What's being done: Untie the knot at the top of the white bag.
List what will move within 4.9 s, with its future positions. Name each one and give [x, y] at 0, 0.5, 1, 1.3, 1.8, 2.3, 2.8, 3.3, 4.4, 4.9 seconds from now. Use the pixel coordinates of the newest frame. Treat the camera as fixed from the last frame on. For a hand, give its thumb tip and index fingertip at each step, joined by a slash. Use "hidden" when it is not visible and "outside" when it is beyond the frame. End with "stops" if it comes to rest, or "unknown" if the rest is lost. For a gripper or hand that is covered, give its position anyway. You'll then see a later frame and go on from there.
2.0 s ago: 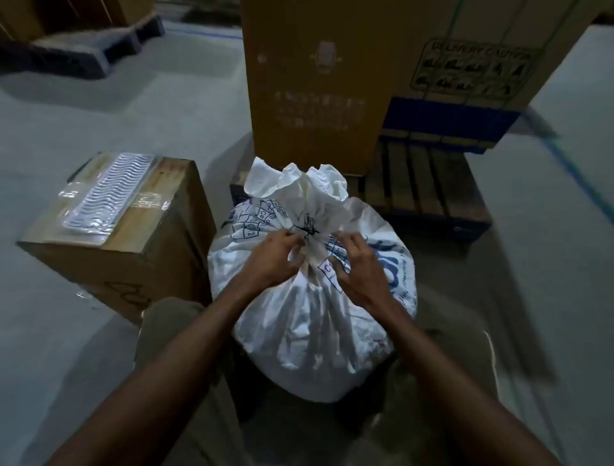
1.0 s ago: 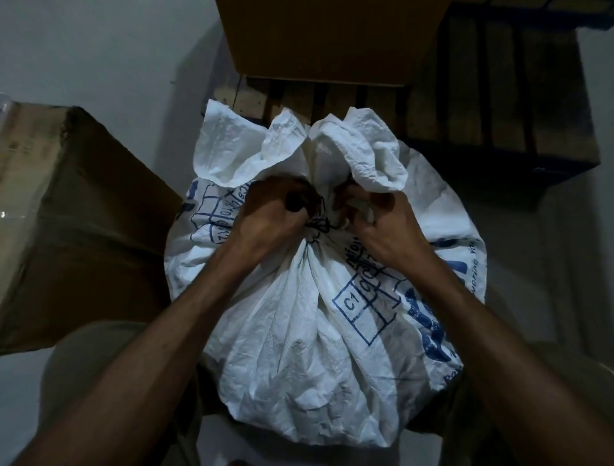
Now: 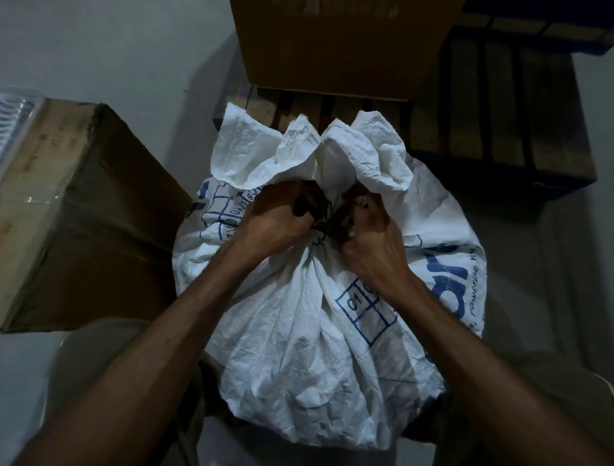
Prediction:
white woven sack with blue print: [326, 290] [326, 290] [325, 294] [324, 293] [315, 298] [314, 297] [315, 291] [320, 281] [327, 298] [326, 301]
black cable tie: [322, 227] [329, 227] [326, 228] [321, 228] [295, 229] [283, 228] [287, 223] [300, 212] [320, 235] [320, 235]
left hand: [315, 209]/[324, 200] [317, 211]/[327, 200] [312, 220]/[322, 212] [303, 220]/[304, 211] [277, 222]/[282, 221] [271, 211]/[260, 225] [271, 231]/[283, 216] [297, 217]/[291, 214] [309, 197]/[307, 201] [275, 185]/[278, 195]
right hand: [342, 239]/[347, 217] [343, 216]/[347, 217] [343, 209]/[341, 208] [333, 233]/[333, 223] [314, 233]/[309, 222] [297, 228]/[300, 221] [304, 225]/[311, 215] [310, 222]/[316, 206] [336, 179]/[334, 185] [382, 197]/[379, 176]

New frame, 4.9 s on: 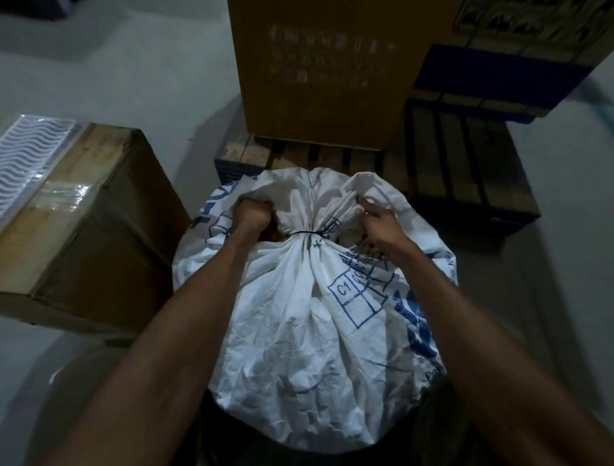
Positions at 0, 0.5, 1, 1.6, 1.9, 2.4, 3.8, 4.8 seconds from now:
white woven sack with blue print: [315, 303] [317, 297] [318, 298] [319, 295] [318, 294] [319, 288] [313, 260] [313, 260]
black cable tie: [307, 233] [317, 229] [316, 232] [308, 220] [293, 227] [287, 211] [336, 280] outside
left hand: [271, 202]/[273, 211] [300, 218]/[305, 219] [311, 231]/[308, 228] [288, 223]/[292, 225] [300, 234]/[297, 227] [281, 211]/[284, 211] [277, 335]/[287, 321] outside
right hand: [360, 209]/[358, 194] [361, 195]/[351, 194] [320, 240]/[318, 228] [332, 234]/[333, 233] [339, 230]/[340, 227] [346, 237]/[345, 227] [419, 304]/[418, 293] [41, 145]/[19, 142]

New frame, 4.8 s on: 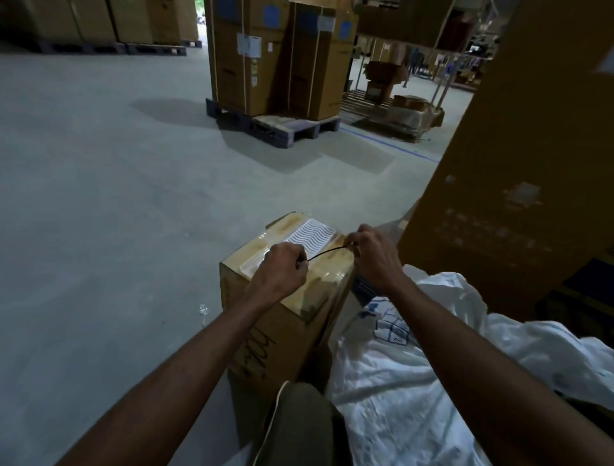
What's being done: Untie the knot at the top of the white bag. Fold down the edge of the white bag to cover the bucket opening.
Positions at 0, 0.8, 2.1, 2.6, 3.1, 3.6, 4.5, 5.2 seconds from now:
white woven sack with blue print: [451, 380] [451, 380] [443, 430] [445, 435] [446, 447] outside outside [443, 457]
black cable tie: [321, 253] [301, 239] [293, 243] stops
left hand: [303, 262]/[305, 266] [302, 250]/[298, 247] [479, 389]/[471, 359] [423, 345]/[420, 322] [459, 404]/[468, 354] outside outside outside
right hand: [353, 248]/[343, 243] [337, 249]/[332, 237] [489, 397]/[493, 383] outside [517, 413]/[524, 370] outside outside outside

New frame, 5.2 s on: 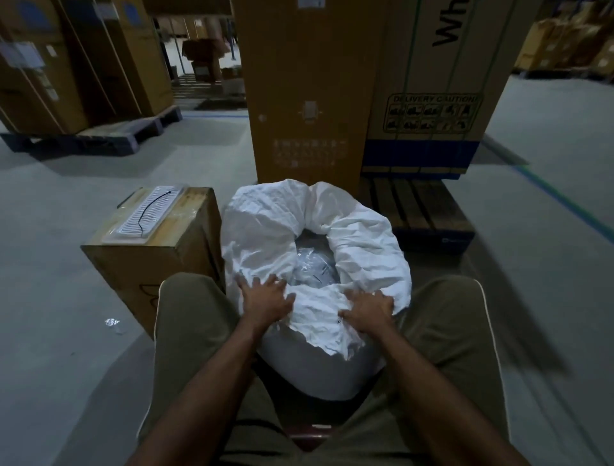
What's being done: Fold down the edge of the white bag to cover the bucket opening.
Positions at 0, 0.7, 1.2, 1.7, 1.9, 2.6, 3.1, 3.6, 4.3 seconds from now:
white woven sack with blue print: [315, 288] [313, 273] [313, 262] [315, 262] [316, 266] [315, 284] [321, 306] [319, 304] [319, 296]
left hand: [292, 293]/[286, 284] [302, 231]/[302, 217] [299, 215]/[291, 210] [308, 209]/[292, 198] [309, 227]/[306, 210] [310, 251]/[294, 209] [301, 272]/[286, 269] [304, 284]/[302, 270] [306, 246]/[301, 222]
right hand: [338, 308]/[345, 286] [332, 241]/[333, 223] [322, 219]/[329, 198] [324, 229]/[327, 222] [333, 213]/[334, 188] [332, 256]/[326, 250] [367, 275]/[353, 257] [350, 272]/[353, 262] [354, 236]/[350, 244]

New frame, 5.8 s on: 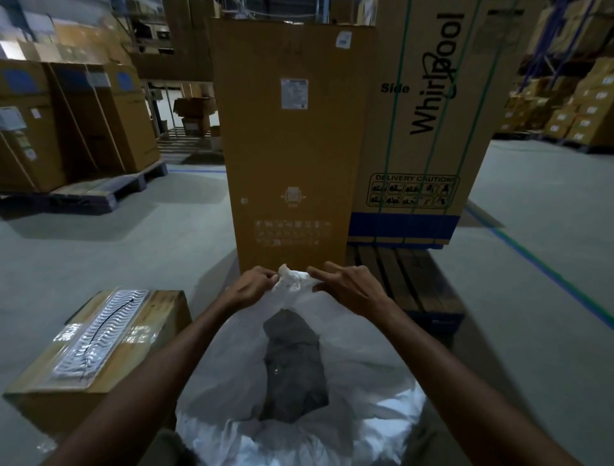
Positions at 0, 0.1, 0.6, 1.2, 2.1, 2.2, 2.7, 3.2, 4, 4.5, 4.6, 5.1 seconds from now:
white woven sack with blue print: [299, 380] [299, 380] [297, 396] [303, 413] [305, 414] [302, 415] [303, 415] [305, 411] [297, 410] stops
left hand: [274, 278]/[273, 295] [277, 278]/[275, 295] [309, 294]/[317, 275] [309, 282]/[307, 286] [314, 304]/[313, 307] [305, 295]/[303, 308] [318, 301]/[316, 300] [330, 306]/[326, 296] [328, 288]/[319, 303] [343, 295]/[344, 299] [338, 290]/[331, 301] [344, 297]/[340, 307]
right hand: [315, 289]/[312, 270] [318, 287]/[317, 278] [319, 283]/[309, 290] [316, 296]/[318, 302] [340, 288]/[335, 302] [331, 286]/[338, 297] [333, 299]/[334, 313] [336, 297]/[343, 312] [337, 291]/[350, 310] [351, 287]/[353, 315] [345, 297]/[361, 313] [352, 297]/[364, 318]

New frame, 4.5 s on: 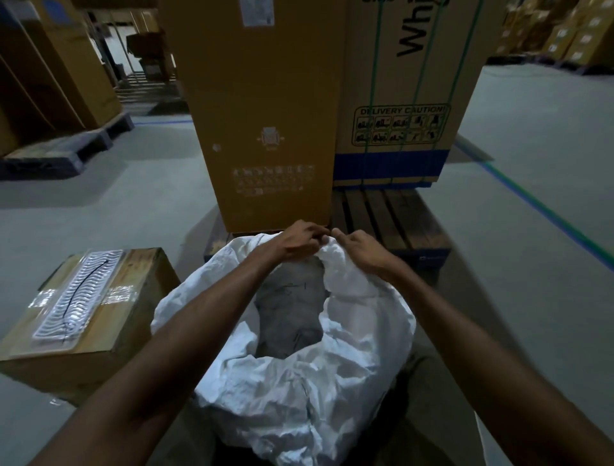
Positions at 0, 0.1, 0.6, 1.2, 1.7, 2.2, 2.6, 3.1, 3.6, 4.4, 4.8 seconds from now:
white woven sack with blue print: [288, 348] [286, 351] [283, 348] [286, 344] [290, 337] [291, 332] [293, 330] [294, 335] [295, 341] [291, 355] [284, 381]
left hand: [325, 236]/[327, 240] [320, 232]/[315, 244] [326, 238]/[323, 249] [345, 232]/[338, 241] [348, 238]/[341, 244] [342, 228]/[338, 230] [371, 236]/[356, 245] [375, 238]/[364, 247] [388, 253]/[380, 256] [360, 345]/[362, 298] [318, 290]/[330, 275]
right hand: [332, 227]/[336, 255] [326, 237]/[345, 253] [334, 237]/[348, 258] [355, 239]/[360, 260] [360, 246]/[378, 254] [374, 244]/[366, 250] [403, 228]/[387, 248] [389, 269]/[387, 272] [401, 265]/[386, 270] [396, 286]/[378, 282] [345, 314]/[366, 254]

